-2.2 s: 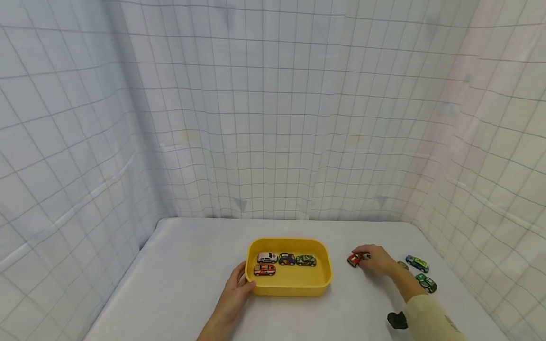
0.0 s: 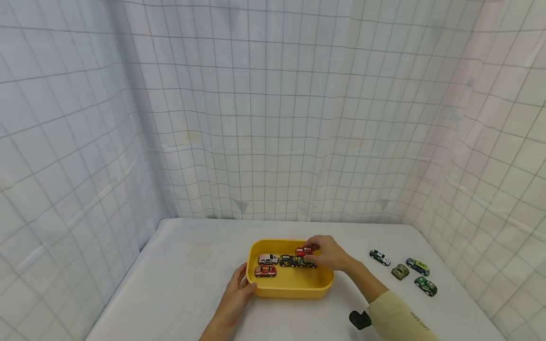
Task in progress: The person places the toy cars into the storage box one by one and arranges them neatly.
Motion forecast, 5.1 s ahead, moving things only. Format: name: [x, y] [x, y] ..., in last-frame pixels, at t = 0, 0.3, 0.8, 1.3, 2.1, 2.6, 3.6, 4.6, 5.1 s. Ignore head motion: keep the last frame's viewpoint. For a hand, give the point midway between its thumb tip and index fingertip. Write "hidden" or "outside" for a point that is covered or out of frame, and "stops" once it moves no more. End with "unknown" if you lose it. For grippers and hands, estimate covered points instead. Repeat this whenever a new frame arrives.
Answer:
small red toy car: [305, 252] [291, 261] [289, 271] stops
right hand: [294, 254] [283, 264] [279, 272] [278, 273] [291, 261] [310, 256] [362, 258] [401, 270] [416, 283]

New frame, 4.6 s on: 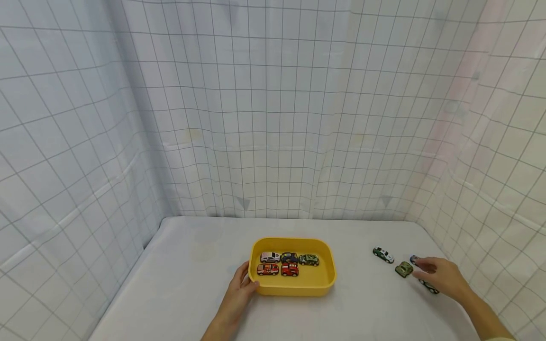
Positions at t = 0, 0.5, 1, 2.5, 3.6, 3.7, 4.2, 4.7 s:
bright green toy car: [429, 285] [430, 283] [431, 283] [375, 251] [320, 254] [315, 257] [309, 264] [310, 269]
right hand: [405, 268] [419, 281] [419, 281] [362, 251] [307, 255] [304, 257] [297, 265] [297, 270]

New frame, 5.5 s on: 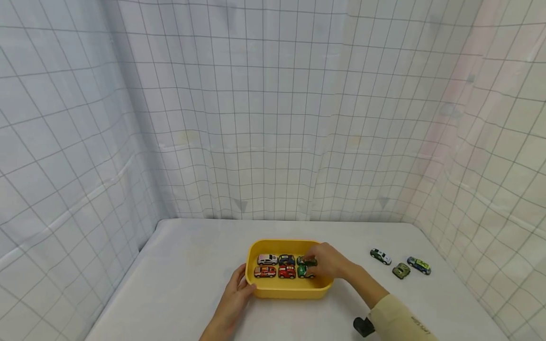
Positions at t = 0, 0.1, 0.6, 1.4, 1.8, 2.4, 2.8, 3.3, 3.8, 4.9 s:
white and green toy police car: [381, 256] [381, 256] [381, 256] [381, 256] [381, 256] [380, 255] [380, 255] [376, 247] [360, 244] [321, 248]
right hand: [295, 266] [297, 264] [313, 253] [353, 247] [363, 249] [372, 254] [372, 255] [367, 248] [350, 245] [311, 250]

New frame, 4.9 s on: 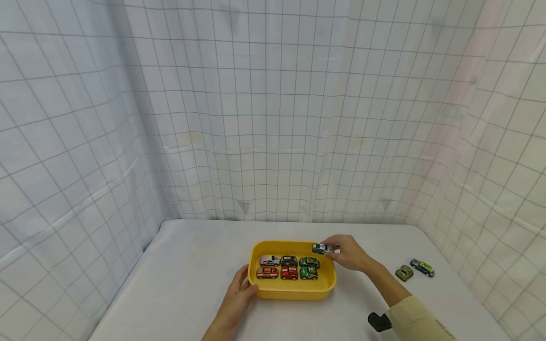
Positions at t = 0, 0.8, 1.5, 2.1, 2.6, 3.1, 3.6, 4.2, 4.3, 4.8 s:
white and green toy police car: [323, 249] [303, 257] [282, 267] [268, 280] stops
right hand: [313, 251] [292, 258] [272, 270] [259, 282] [257, 283] [258, 280] [268, 273] [289, 267] [294, 266] [321, 260]

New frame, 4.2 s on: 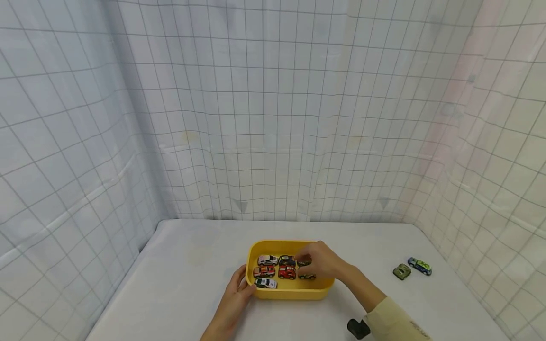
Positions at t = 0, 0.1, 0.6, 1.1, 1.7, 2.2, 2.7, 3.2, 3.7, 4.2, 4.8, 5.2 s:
olive camouflage toy car: [402, 271] [402, 271] [402, 271] [402, 271] [402, 271] [402, 271] [402, 268] [398, 263] [382, 256] [360, 251] [335, 253] [326, 256]
right hand: [287, 267] [292, 266] [320, 259] [342, 259] [373, 257] [390, 263] [392, 269] [389, 265] [372, 258] [350, 253] [325, 256] [315, 258]

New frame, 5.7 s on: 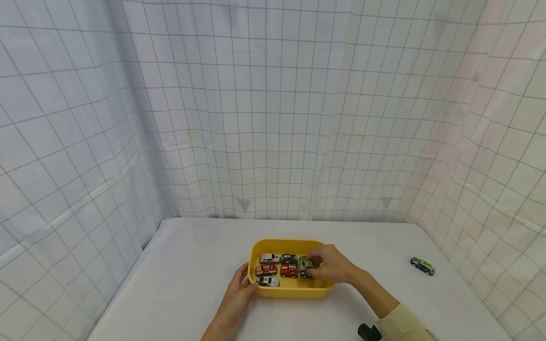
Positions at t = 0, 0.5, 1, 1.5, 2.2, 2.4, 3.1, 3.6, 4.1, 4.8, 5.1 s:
olive camouflage toy car: [306, 266] [294, 278] [290, 282] stops
right hand: [298, 267] [286, 279] [283, 283] [283, 282] [296, 273] [301, 271] [319, 263] [342, 256] [371, 254] [402, 257] [409, 259]

